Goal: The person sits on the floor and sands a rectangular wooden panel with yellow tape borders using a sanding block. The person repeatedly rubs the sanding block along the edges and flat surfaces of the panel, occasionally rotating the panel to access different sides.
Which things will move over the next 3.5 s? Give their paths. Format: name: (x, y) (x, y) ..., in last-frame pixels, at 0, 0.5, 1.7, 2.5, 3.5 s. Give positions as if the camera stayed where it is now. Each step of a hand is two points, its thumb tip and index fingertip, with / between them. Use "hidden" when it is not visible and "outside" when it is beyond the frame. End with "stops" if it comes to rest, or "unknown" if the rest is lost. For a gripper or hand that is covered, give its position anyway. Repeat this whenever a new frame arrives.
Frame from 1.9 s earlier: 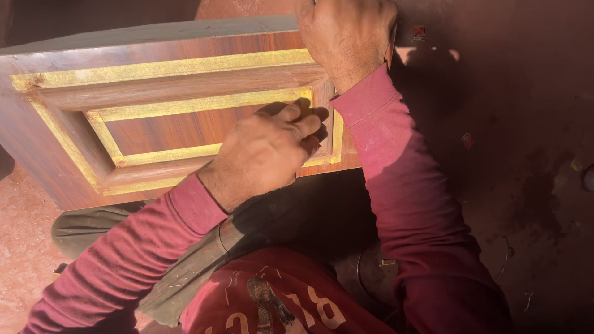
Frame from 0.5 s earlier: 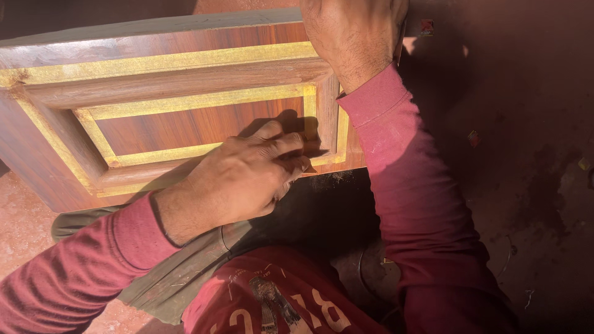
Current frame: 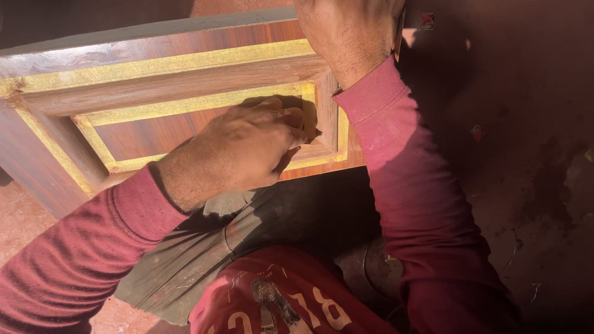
folded brown sandpaper: (309, 136) (315, 136) (258, 163) (307, 165) (333, 236)
left hand: (289, 161)/(310, 140) (282, 153)/(305, 142) (259, 184)/(279, 155) (294, 181)/(294, 157) (315, 243)/(321, 229)
right hand: outside/(324, 2) outside/(324, 14) outside/(320, 5) outside/(319, 13) (294, 4)/(321, 26)

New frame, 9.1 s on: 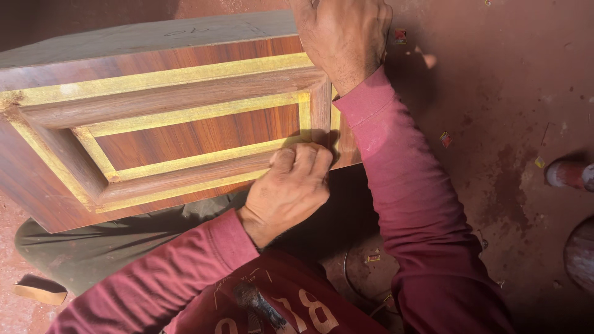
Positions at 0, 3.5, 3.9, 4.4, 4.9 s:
wooden drawer panel with yellow tape borders: (186, 136) (195, 116) (176, 119) stops
folded brown sandpaper: hidden (129, 87) (70, 89) (34, 93) (60, 53)
left hand: (302, 176)/(290, 166) (73, 37)/(101, 47) (8, 56)/(28, 51) (28, 83)/outside (13, 80)/(17, 73)
right hand: outside/(323, 18) outside (156, 67)/outside (84, 83)/outside (75, 27)/(68, 18)

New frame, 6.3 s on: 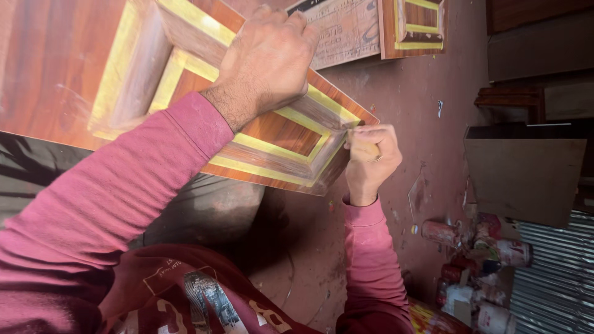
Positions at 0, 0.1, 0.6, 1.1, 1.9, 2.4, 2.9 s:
wooden drawer panel with yellow tape borders: (209, 102) (211, 109) (215, 117) (217, 123) (215, 120) (213, 124) hidden
folded brown sandpaper: (364, 148) (342, 165) (318, 169) (322, 175) (359, 163) (347, 169) (355, 168)
left hand: (300, 60)/(302, 45) (300, 63)/(299, 51) (298, 67)/(292, 63) (292, 71)/(290, 65) (289, 74)/(295, 49) (289, 67)/(295, 56) unknown
right hand: (357, 133)/(360, 139) (339, 150)/(344, 152) (327, 157)/(323, 153) (328, 162)/(329, 159) (351, 154)/(354, 156) (337, 156)/(343, 162) (339, 153)/(348, 158)

